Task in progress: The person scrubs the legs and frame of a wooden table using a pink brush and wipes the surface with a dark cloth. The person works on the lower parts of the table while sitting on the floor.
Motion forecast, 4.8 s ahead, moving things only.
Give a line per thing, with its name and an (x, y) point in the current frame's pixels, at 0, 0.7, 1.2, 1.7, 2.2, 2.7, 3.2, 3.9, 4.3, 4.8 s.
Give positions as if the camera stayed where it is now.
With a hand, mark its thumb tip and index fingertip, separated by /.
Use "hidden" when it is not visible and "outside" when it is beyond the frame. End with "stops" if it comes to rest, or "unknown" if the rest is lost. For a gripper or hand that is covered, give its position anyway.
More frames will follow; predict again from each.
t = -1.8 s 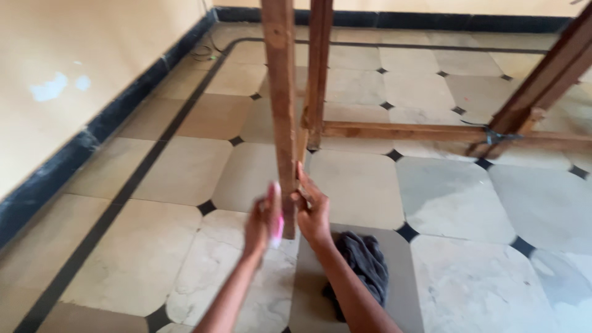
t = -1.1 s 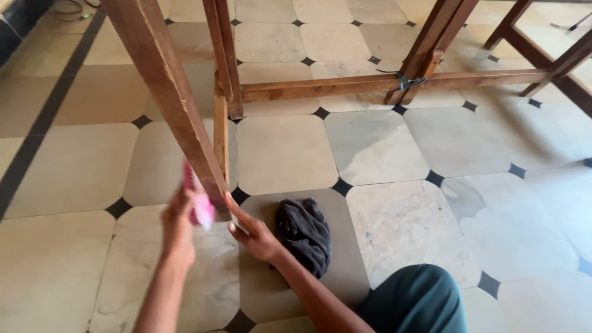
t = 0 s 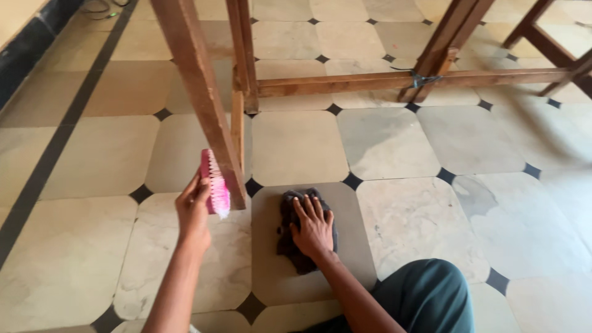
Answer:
pink scrub brush: (215, 183) (206, 174) (197, 178) (210, 173) (213, 170) (205, 179) (212, 188) (226, 196) (224, 181) (219, 138)
dark cloth: (305, 231) (255, 198) (196, 183) (218, 178) (234, 192) (224, 189) (237, 264) (247, 277) (228, 297) outside
left hand: (210, 181)/(205, 170) (193, 171)/(194, 158) (184, 176)/(191, 164) (192, 171)/(205, 160) (204, 169)/(208, 156) (189, 174)/(195, 157) (211, 194)/(199, 174) (244, 206)/(203, 179) (244, 197)/(197, 163) (201, 170)/(187, 140)
right hand: (292, 225)/(297, 197) (279, 167)/(287, 147) (213, 175)/(227, 148) (226, 179)/(239, 151) (231, 183)/(244, 146) (228, 184)/(241, 157) (267, 283)/(250, 264) (266, 295)/(256, 269) (262, 266)/(254, 227) (226, 180)/(232, 136)

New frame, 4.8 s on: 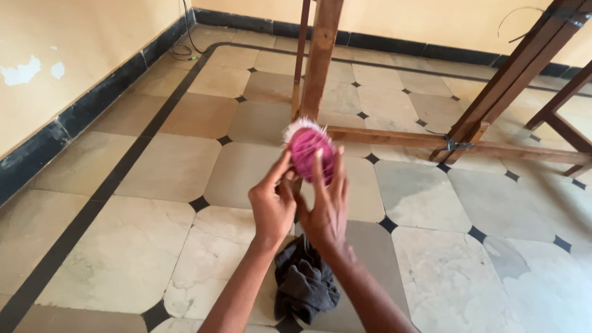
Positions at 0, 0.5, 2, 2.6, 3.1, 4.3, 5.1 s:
pink scrub brush: (310, 152) (314, 125) outside (336, 68) (304, 197) (299, 241) (298, 250)
left hand: (292, 174)/(290, 148) (284, 172)/(286, 145) (256, 158)/(280, 135) (256, 157)/(280, 134) (244, 158)/(269, 140) (291, 189)/(289, 167) (292, 197)/(286, 162)
right hand: (301, 188)/(321, 151) (303, 158)/(323, 118) (360, 52)/outside (351, 99)/(337, 64) (319, 203)/(302, 188) (313, 258)/(294, 235) (298, 269)/(297, 240)

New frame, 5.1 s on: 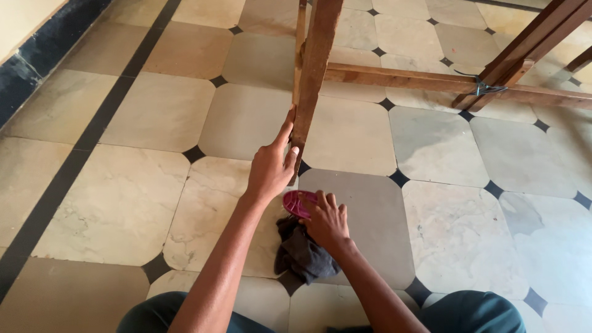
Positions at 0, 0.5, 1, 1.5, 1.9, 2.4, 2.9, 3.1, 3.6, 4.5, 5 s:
pink scrub brush: (302, 203) (307, 186) (307, 197) (312, 197) (258, 179) (282, 166) (283, 175) (282, 162) (283, 163) (282, 181) (281, 156)
left hand: (296, 149)/(289, 108) (298, 142)/(291, 119) (295, 143)/(290, 137) (290, 182)/(307, 192) (248, 171)/(253, 169) (277, 157)/(276, 156) (281, 161)/(278, 155) (280, 163)/(277, 157) (282, 157)/(277, 150) (282, 167)/(277, 160) (278, 158)/(281, 150)
right hand: (301, 223)/(301, 194) (316, 171)/(314, 180) (314, 187)/(306, 197) (321, 200)/(300, 200) (320, 210)/(315, 210) (317, 210)/(314, 210) stops

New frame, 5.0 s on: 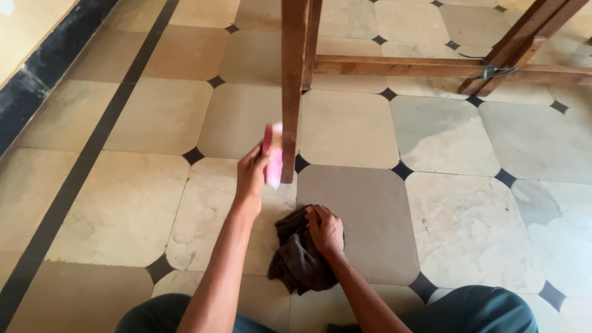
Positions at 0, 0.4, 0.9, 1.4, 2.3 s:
pink scrub brush: (273, 154) (274, 148) (274, 160) (275, 183) (246, 174)
left hand: (269, 157)/(274, 149) (271, 154)/(270, 142) (273, 158)/(270, 146) (276, 176)/(271, 164) (276, 179)/(272, 164)
right hand: (311, 210)/(309, 209) (311, 210)/(308, 208) (310, 209)/(309, 208) (310, 209)/(309, 208) (292, 244)/(295, 218)

